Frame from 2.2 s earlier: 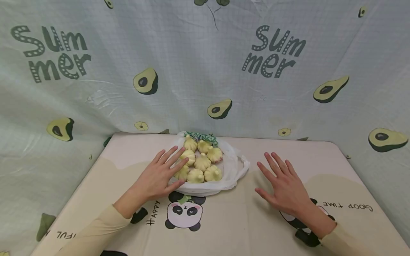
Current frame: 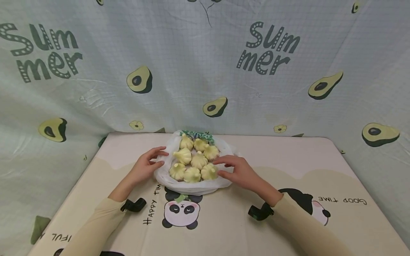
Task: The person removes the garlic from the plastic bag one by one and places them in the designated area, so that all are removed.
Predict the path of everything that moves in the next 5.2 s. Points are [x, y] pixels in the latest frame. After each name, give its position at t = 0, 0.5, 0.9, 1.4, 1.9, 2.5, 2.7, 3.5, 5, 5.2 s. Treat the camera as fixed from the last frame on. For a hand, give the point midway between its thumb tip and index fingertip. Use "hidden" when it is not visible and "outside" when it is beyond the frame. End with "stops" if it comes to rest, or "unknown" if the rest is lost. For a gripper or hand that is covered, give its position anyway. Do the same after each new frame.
garlic bulb: [209, 172] [209, 172] [208, 173] [211, 169] [222, 159] [246, 154] [253, 153] [257, 155] [261, 158] [261, 158]
right hand: [212, 168] [208, 173] [208, 172] [211, 163] [222, 153] [247, 146] [253, 145] [258, 147] stops

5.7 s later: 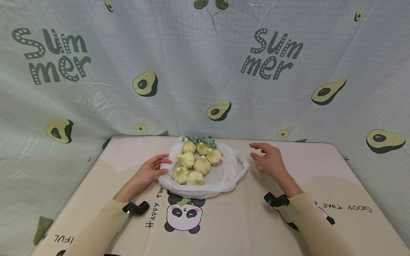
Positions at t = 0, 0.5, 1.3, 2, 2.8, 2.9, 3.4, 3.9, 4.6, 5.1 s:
garlic bulb: [214, 157] [214, 157] [213, 156] [214, 157] [214, 158] [214, 158] [213, 156] [221, 152] [245, 145] [270, 142]
right hand: [248, 150] [231, 150] [209, 152] [210, 153] [209, 156] [210, 156] [211, 152] [220, 147] [244, 141] [270, 137]

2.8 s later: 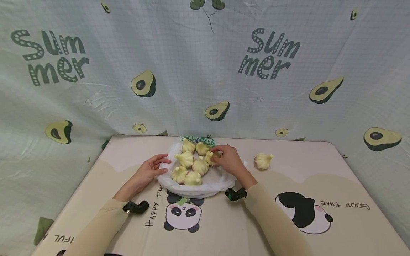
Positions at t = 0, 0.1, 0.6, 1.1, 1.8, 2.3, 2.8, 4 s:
garlic bulb: [212, 158] [212, 158] [211, 156] [220, 151] [243, 145] [267, 141] [279, 152] [278, 162]
right hand: [208, 156] [208, 156] [209, 152] [218, 147] [242, 140] [268, 136] [282, 146] [279, 154]

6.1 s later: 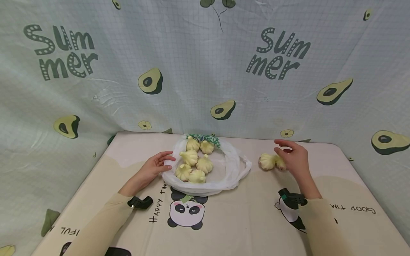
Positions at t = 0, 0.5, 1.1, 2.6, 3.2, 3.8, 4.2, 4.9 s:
garlic bulb: [205, 164] [205, 164] [205, 164] [205, 164] [209, 165] [222, 163] [230, 167] [268, 175]
right hand: [273, 145] [252, 144] [226, 151] [200, 161] [205, 161] [218, 160] [227, 164] [265, 171]

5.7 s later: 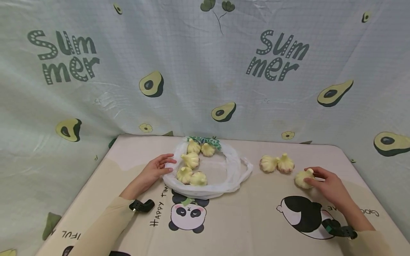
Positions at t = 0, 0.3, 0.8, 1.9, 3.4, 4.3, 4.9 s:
garlic bulb: [304, 179] [303, 177] [303, 174] [303, 170] hidden [304, 168] [304, 168]
right hand: [301, 174] [302, 170] [302, 168] [307, 164] [281, 149] [210, 173] [199, 181]

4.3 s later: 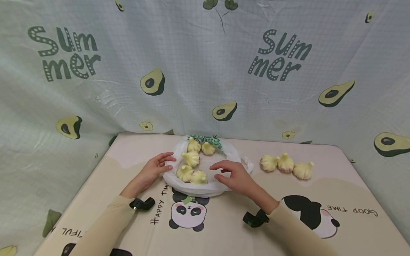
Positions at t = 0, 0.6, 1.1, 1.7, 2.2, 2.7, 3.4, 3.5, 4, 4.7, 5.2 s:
garlic bulb: [199, 178] [198, 177] [203, 176] [214, 169] [234, 165] [245, 163] [266, 172] [269, 173] [274, 176] stops
right hand: [210, 172] [199, 180] [203, 173] [216, 163] [236, 156] [249, 154] [269, 165] [272, 166] stops

